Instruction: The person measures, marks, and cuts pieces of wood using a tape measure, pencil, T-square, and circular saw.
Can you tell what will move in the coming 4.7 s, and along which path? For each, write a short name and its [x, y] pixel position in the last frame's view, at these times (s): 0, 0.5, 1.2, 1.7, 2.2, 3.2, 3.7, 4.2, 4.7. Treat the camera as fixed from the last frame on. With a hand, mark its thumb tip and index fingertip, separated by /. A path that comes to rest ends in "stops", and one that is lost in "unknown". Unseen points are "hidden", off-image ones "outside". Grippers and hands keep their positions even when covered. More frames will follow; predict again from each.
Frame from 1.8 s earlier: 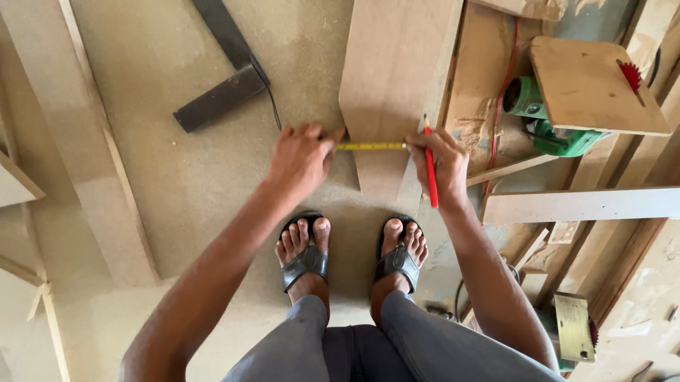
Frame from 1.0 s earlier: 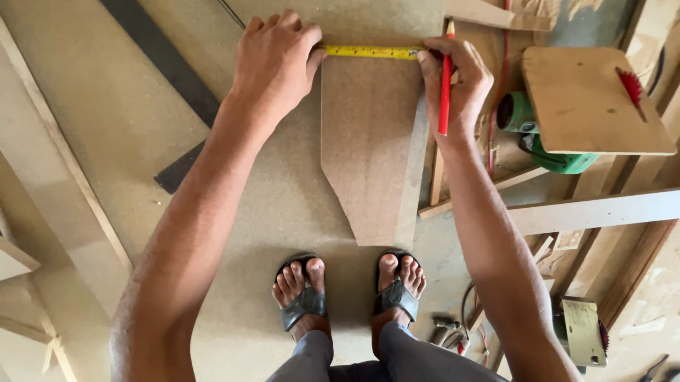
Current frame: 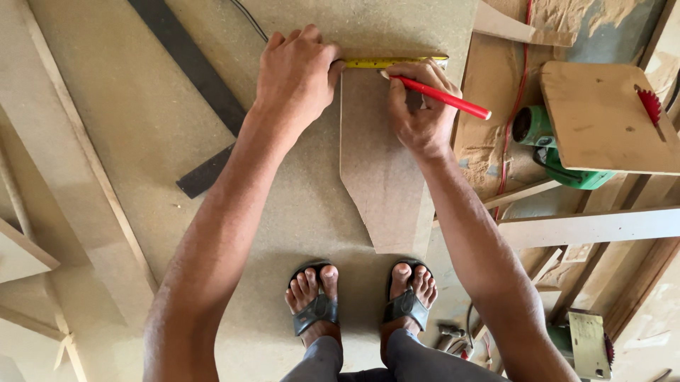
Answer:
yellow tape measure: [351, 64] [347, 61] [346, 56] [314, 44] [196, 232] [128, 256] stops
red pencil: [438, 95] [430, 94] [431, 94] [409, 138] [255, 204] [180, 224] [168, 261] stops
wide board with angled corner: [380, 157] [380, 157] [380, 157] [380, 157] [433, 66] outside outside [402, 43] [402, 43]
long straight plank: [66, 170] [66, 170] [66, 170] [66, 170] [66, 170] [66, 170] [66, 170] outside [209, 44]
left hand: [338, 66]/[332, 60] [333, 63]/[327, 58] [333, 60]/[323, 54] [344, 31]/[307, 47] [226, 224]/[202, 211] [235, 253]/[227, 253] [124, 238]/[49, 247] [21, 187]/outside [275, 119]/[215, 96]
right hand: [399, 78]/[393, 69] [392, 79]/[387, 74] [394, 77]/[388, 72] [371, 141]/[363, 133] [351, 169]/[375, 122] [383, 64]/outside [366, 38]/outside [461, 115]/[507, 80] [452, 262]/[474, 206]

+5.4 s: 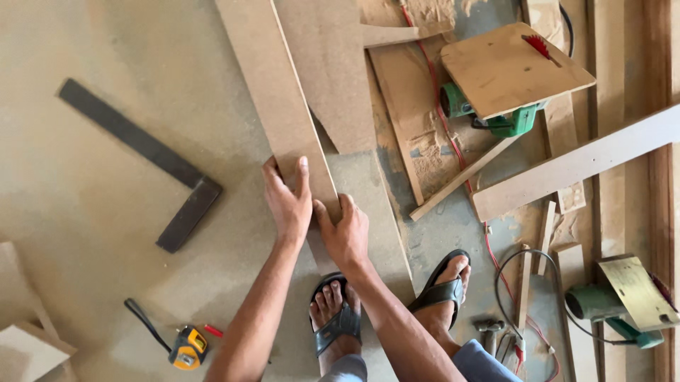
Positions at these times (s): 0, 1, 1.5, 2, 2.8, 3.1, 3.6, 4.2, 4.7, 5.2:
wide board with angled corner: [331, 58] [340, 22] [326, 26] [320, 22] outside [329, 7] [329, 7] [264, 6] outside [312, 65]
long straight plank: [274, 95] [249, 78] [244, 76] [259, 67] [233, 44] [164, 78] [164, 78] [164, 78] [182, 29] outside
left hand: [304, 161]/[282, 155] [318, 167]/[258, 137] [306, 163]/[267, 130] [312, 154]/[271, 116] [314, 71]/[295, 21] [290, 68]/[270, 21] [247, 92]/[208, 49] [234, 74]/[203, 31] [246, 61]/[209, 28] [260, 55]/[231, 22]
right hand: [317, 205]/[335, 203] [343, 128]/[385, 80] [341, 147]/[381, 100] [336, 131]/[376, 84] [330, 118]/[371, 65] [338, 100]/[376, 63] [407, 123]/[405, 119] [317, 117]/[323, 106] [308, 110]/[316, 89] [366, 47]/outside

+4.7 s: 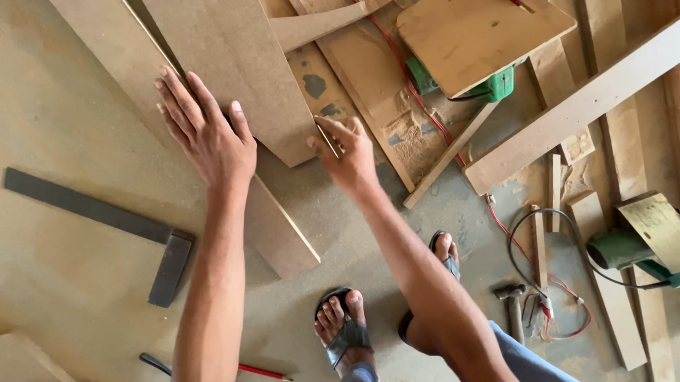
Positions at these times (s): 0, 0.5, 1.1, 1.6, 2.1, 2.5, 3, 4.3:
wide board with angled corner: [234, 64] [304, 127] [304, 127] [304, 127] [304, 127] [276, 108] [309, 116] [315, 97]
long straight plank: [154, 95] [166, 48] [143, 207] stops
small tapered wood offcut: [308, 27] [308, 27] [367, 48] [269, 143] [233, 174] [243, 148] [282, 132] [249, 56]
left hand: [234, 101]/[187, 73] [247, 96]/[209, 65] [259, 112]/[229, 82] [253, 123]/[267, 116] [171, 123]/[206, 95] [215, 116]/[221, 110] [256, 52]/[230, 23] [298, 81]/[269, 41]
right hand: [310, 142]/[315, 116] [365, 46]/outside [407, 47]/[382, 61] [333, 193]/[324, 152] [397, 151]/[417, 135] [306, 148]/[339, 69] [347, 189]/[377, 125] [353, 115]/[377, 60]

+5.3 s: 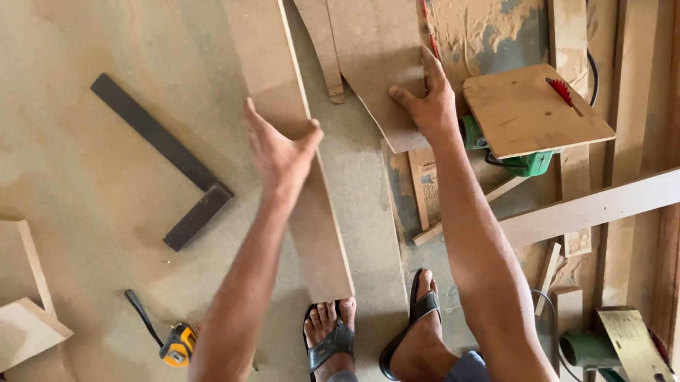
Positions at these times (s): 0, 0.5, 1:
wide board with angled corner: [380, 53] [396, 53] [407, 61]
long straight plank: [278, 106] [361, 90] [375, 80]
left hand: [316, 124]/[242, 100] [371, 112]/[303, 89] [373, 109]/[299, 88]

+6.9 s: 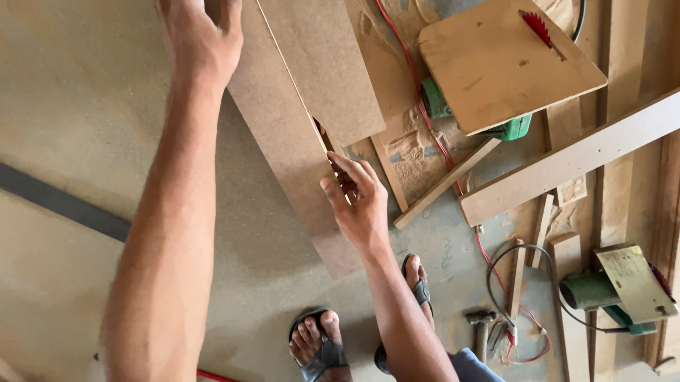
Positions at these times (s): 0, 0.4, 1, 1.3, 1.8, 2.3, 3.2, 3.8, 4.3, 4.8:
long straight plank: [271, 101] [277, 101] [283, 98] [277, 101] [275, 105] [279, 110] [273, 120] [273, 126] stops
green circular saw with wooden base: [505, 72] [505, 72] [505, 72] [505, 72] [505, 72] [505, 72] [486, 82] [430, 204] [353, 206] [336, 156]
right hand: [323, 183]/[332, 155] [330, 176]/[332, 143] [325, 174]/[329, 145] [321, 173]/[326, 145] [316, 177]/[321, 149] [345, 171]/[344, 160] [517, 102]/[520, 97] [457, 224]/[455, 209] [380, 218]/[384, 214] [368, 220]/[376, 220]

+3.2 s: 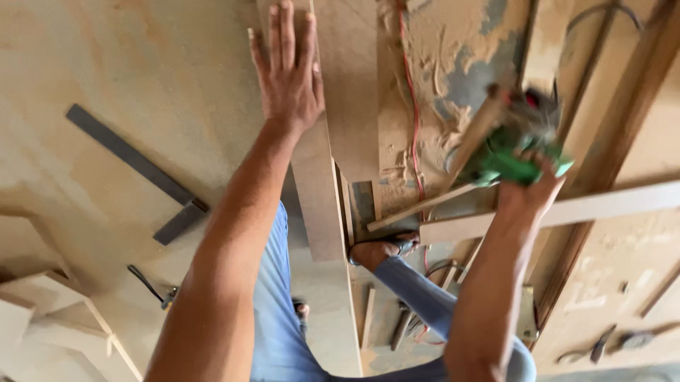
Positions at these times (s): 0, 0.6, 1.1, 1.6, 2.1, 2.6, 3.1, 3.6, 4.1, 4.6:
green circular saw with wooden base: [510, 143] [439, 275] [377, 288] [369, 247] [374, 234] [375, 219] [376, 186] [366, 151] [355, 95] [355, 41]
right hand: [540, 155]/[545, 149] [463, 273]/[463, 258] [395, 253]/[398, 248] [384, 252]/[391, 251] [386, 243]/[390, 244] [387, 234]/[391, 234] [387, 209]/[391, 211] [385, 183]/[387, 185] [380, 135]/[383, 141] [376, 83]/[378, 93]

